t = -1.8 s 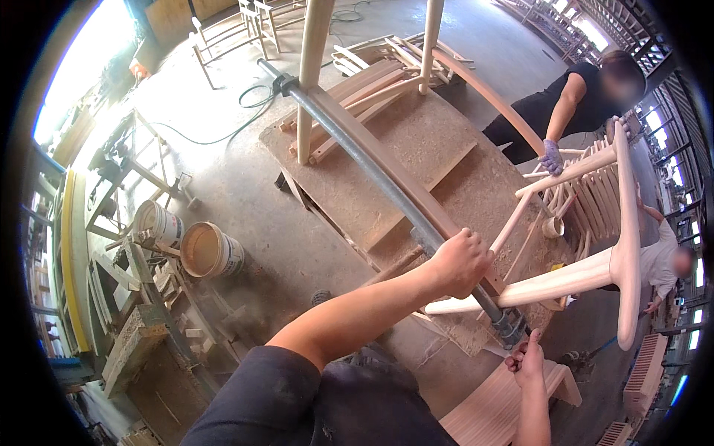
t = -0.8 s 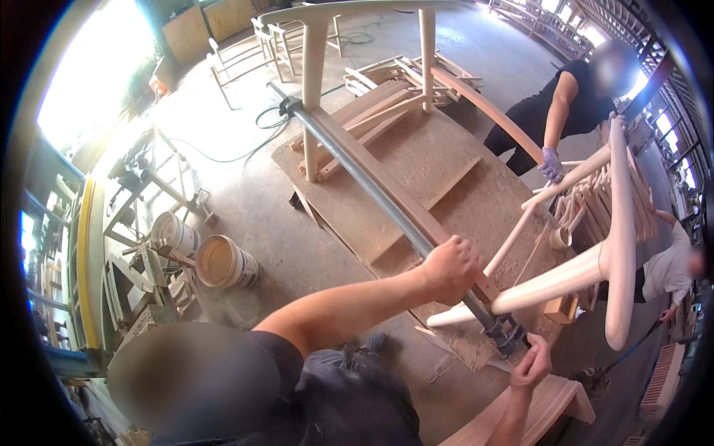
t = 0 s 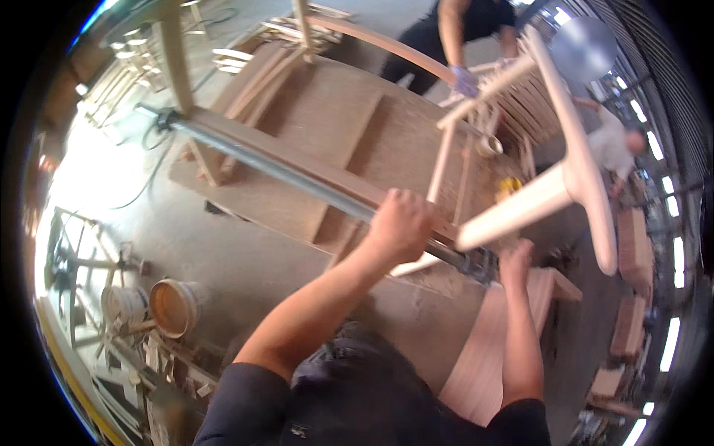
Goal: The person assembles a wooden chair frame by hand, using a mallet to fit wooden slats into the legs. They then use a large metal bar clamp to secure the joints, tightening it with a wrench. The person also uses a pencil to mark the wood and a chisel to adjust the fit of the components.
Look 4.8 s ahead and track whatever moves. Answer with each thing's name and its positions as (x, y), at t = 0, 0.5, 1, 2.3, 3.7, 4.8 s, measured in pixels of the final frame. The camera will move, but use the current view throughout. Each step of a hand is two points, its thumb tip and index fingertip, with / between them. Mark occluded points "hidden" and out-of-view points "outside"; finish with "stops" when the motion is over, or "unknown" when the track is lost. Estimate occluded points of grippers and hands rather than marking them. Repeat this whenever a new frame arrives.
long metal pipe clamp: (321, 194) (347, 205) (327, 194) (327, 192) (301, 176) (350, 204)
left hand: (423, 228)/(422, 219) (417, 227)/(420, 216) (410, 232)/(412, 219) (414, 232)/(415, 215) (407, 224)/(406, 215) (381, 223)/(386, 204)
right hand: (508, 250)/(517, 243) (500, 247)/(496, 249) (488, 267)/(489, 259) (498, 278)/(500, 262) (525, 261)/(531, 262) (486, 287)/(501, 269)

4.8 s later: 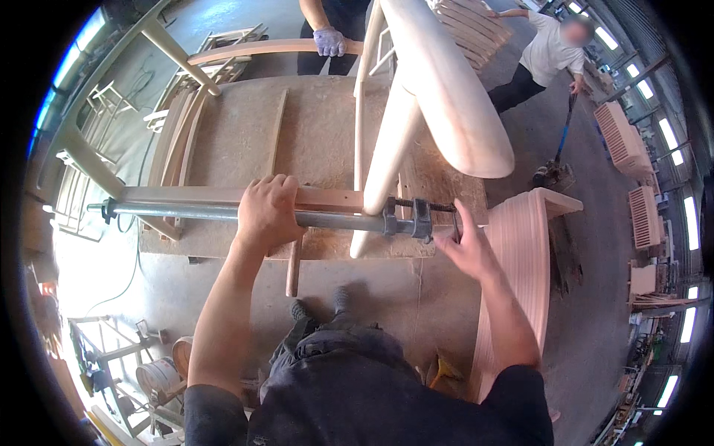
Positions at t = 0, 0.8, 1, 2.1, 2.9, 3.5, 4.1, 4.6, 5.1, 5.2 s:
long metal pipe clamp: (251, 214) (260, 216) (260, 214) (257, 213) (235, 219) (235, 219) (231, 221) (256, 229) (243, 243) (248, 246)
rubber mallet with wooden handle: (296, 248) (296, 248) (296, 248) (296, 248) (289, 242) (186, 270) (122, 280) (133, 262) (126, 271) (127, 272)
left hand: (298, 217)/(291, 197) (299, 212)/(293, 197) (306, 216)/(298, 198) (305, 210)/(304, 198) (253, 298)/(249, 297) (223, 297)/(246, 308) (132, 273)/(132, 278) (169, 250)/(164, 252) (137, 265)/(134, 270) (137, 265)/(135, 271)
right hand: (438, 235)/(451, 210) (463, 207)/(447, 204) (463, 181)/(453, 194) (462, 191)/(475, 180) (309, 253)/(325, 241) (233, 309)/(245, 302) (201, 198)/(229, 192) (211, 200)/(245, 200) (204, 205)/(239, 205) (203, 205)/(239, 205)

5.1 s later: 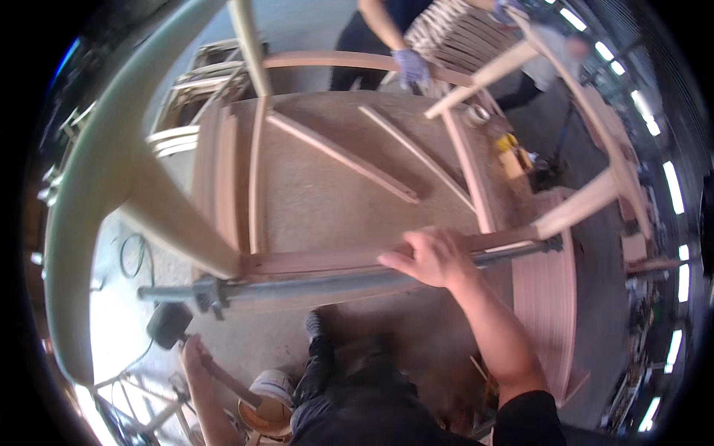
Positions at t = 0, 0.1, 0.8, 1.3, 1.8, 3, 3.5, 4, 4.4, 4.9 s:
long metal pipe clamp: (351, 282) (358, 285) (351, 288) (347, 286) (377, 262) (361, 226) (361, 226) (364, 244) (369, 252) (349, 250)
rubber mallet with wooden handle: (195, 353) (196, 353) (236, 332) (192, 335) hidden (318, 316) (389, 252) (397, 258) (404, 263) (404, 263)
left hand: (195, 335)/(194, 343) (196, 335)/(194, 343) (241, 318)/(240, 321) (194, 321)/(193, 327) (263, 305)/(256, 307) (307, 344)/(303, 332) (377, 268)/(369, 260) (490, 269)/(495, 251) (496, 233)/(495, 218) (498, 228)/(498, 218)
right hand: (384, 259)/(414, 250) (384, 259)/(416, 251) (399, 255)/(430, 245) (398, 251)/(426, 242) (397, 245)/(424, 233) (375, 358)/(378, 356) (460, 314)/(457, 313) (555, 210)/(544, 206) (547, 191)/(540, 200) (540, 207)/(535, 203)

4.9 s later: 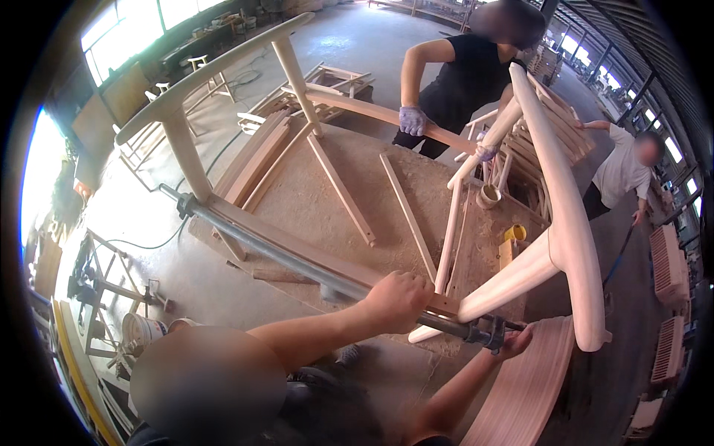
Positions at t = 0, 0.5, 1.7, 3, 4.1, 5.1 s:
long metal pipe clamp: (318, 274) (325, 271) (339, 288) (332, 281) (311, 283) (245, 310)
left hand: (415, 309)/(421, 299) (418, 309)/(423, 298) (416, 308)/(425, 292) (343, 327)/(332, 312) (275, 235)/(284, 235) (220, 304)/(238, 329)
right hand: (527, 333)/(523, 326) (522, 329)/(526, 325) (556, 301)/(539, 314) (512, 306)/(516, 314) (487, 322)/(483, 325) (461, 399)/(455, 402)

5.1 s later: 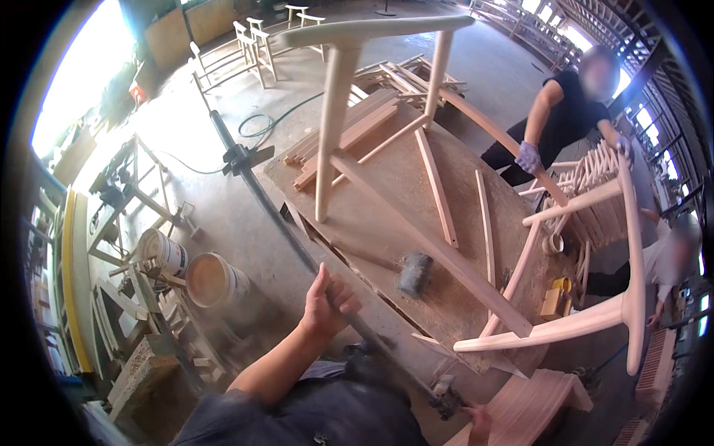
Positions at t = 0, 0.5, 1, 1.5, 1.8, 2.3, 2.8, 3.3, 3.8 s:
long metal pipe clamp: (318, 273) (204, 312) (198, 368) (210, 357) (211, 358) (179, 411) (181, 390) (185, 364) hidden
small yellow brush: hidden hidden hidden hidden (183, 443) (183, 443) (180, 414) (181, 373) (317, 273)
left hand: (318, 264)/(329, 294) (180, 299)/(197, 319) (156, 344)/(176, 361) (186, 327)/(191, 341) (165, 349)/(181, 364) (166, 412)/(169, 411) outside (184, 378)/(185, 375) (241, 271)/(244, 257)
right hand: (483, 409)/(473, 411) (346, 373)/(349, 348) (321, 368)/(317, 348) (342, 381)/(341, 363) (332, 360)/(321, 341) (232, 369)/(224, 357) (199, 389)/(191, 374) (190, 385)/(196, 381) (315, 306)/(319, 295)

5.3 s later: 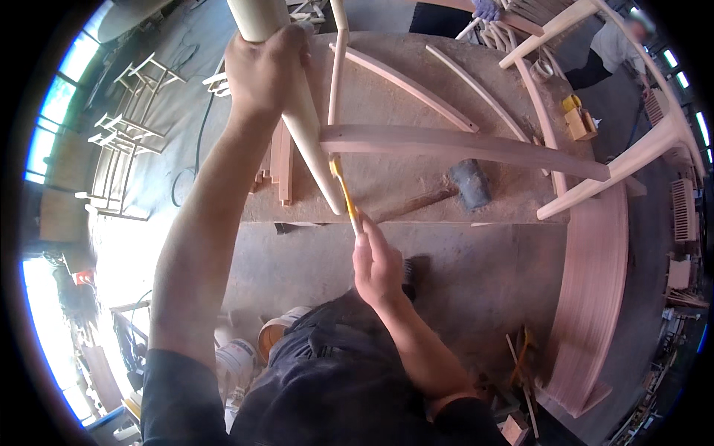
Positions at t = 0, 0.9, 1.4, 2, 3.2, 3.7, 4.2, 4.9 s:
small yellow brush: (347, 197) (342, 199) (519, 260) (576, 183) (560, 204) (576, 203) (594, 253) (602, 228)
left hand: (303, 29)/(300, 34) (255, 42)/(270, 44) (407, 165)/(372, 103) (541, 170)/(532, 146) (535, 165)/(526, 139) (555, 146)/(534, 136) (558, 131)/(539, 127) (558, 150)/(538, 135)
right hand: (358, 239)/(363, 210) (354, 231)/(357, 216) (518, 292)/(513, 285) (569, 204)/(563, 202) (550, 226)/(544, 228) (538, 193)/(523, 186) (571, 196)/(558, 187) (566, 195)/(550, 187)

